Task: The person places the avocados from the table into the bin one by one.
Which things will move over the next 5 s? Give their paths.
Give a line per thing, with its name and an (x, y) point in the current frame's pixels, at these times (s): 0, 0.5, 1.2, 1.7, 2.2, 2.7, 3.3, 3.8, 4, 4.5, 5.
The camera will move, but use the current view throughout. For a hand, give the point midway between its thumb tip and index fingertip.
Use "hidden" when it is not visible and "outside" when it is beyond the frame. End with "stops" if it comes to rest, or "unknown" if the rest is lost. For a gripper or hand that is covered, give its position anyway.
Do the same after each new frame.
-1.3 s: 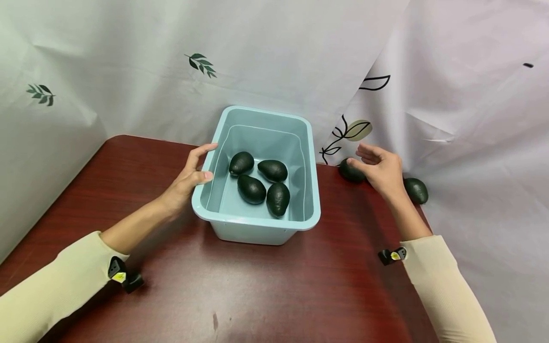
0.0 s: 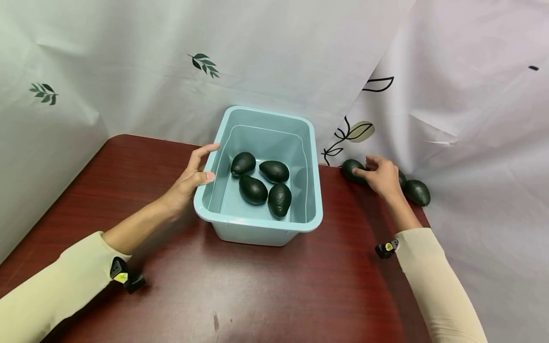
dark green avocado: (353, 171) (353, 171) (350, 171) (350, 172) (349, 171) (354, 165) (353, 161) (354, 156) (354, 155) (352, 151) (345, 146)
right hand: (359, 162) (355, 168) (352, 170) (353, 170) (351, 170) (356, 164) (356, 161) (356, 156) (357, 155) (355, 151) (348, 148)

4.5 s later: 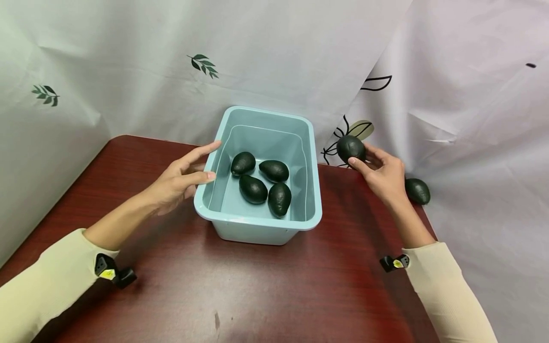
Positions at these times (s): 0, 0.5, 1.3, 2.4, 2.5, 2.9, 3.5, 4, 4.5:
dark green avocado: (351, 150) (343, 145) (327, 137) (297, 141) (294, 149) (277, 180) stops
right hand: (354, 150) (347, 147) (330, 137) (297, 142) (296, 144) (302, 146) (319, 147) (335, 149) (352, 152)

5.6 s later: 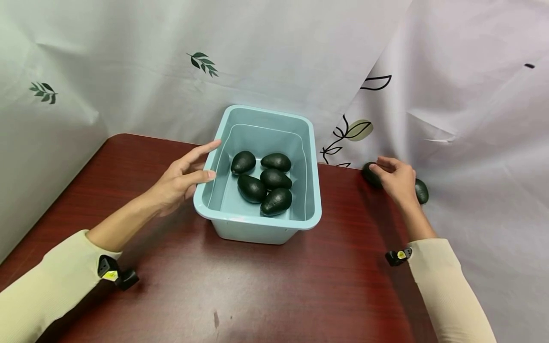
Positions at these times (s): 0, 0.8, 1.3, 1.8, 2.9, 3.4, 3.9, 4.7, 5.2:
dark green avocado: (371, 173) (371, 173) (373, 173) (373, 173) (372, 172) (370, 171) (371, 170) (371, 165) (366, 162)

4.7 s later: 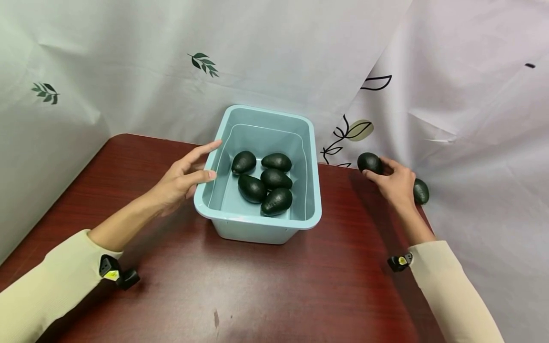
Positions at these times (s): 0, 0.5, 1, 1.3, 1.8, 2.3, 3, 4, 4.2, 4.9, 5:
dark green avocado: (371, 165) (365, 162) (353, 156) (352, 150) (349, 145) (343, 138) (325, 135) (298, 146) (289, 166) (278, 180) (278, 180)
right hand: (372, 163) (366, 160) (355, 154) (353, 150) (351, 144) (344, 137) (326, 134) (297, 147) (293, 149) (306, 150) (307, 150)

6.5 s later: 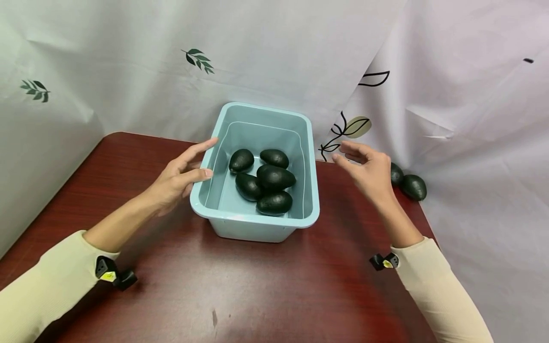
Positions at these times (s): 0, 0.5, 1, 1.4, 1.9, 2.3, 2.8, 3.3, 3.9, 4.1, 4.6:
right hand: (336, 149) (347, 150) (355, 152) (364, 153) (375, 156) (386, 159) (398, 160) (402, 165) (398, 168) (396, 169) (391, 170)

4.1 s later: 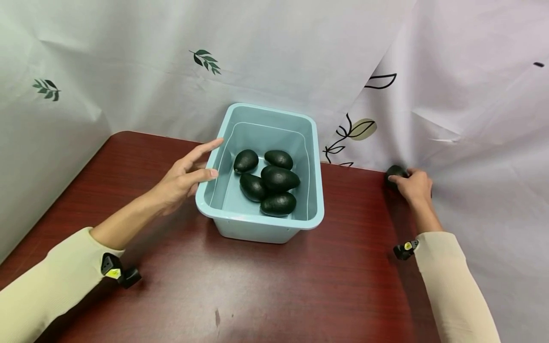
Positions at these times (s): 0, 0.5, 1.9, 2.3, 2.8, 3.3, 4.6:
dark green avocado: (396, 176) (392, 176) (383, 173) (370, 165) (356, 156) (349, 150) (340, 133)
right hand: (401, 172) (396, 173) (384, 171) (371, 164) (356, 156) (349, 149) (340, 132)

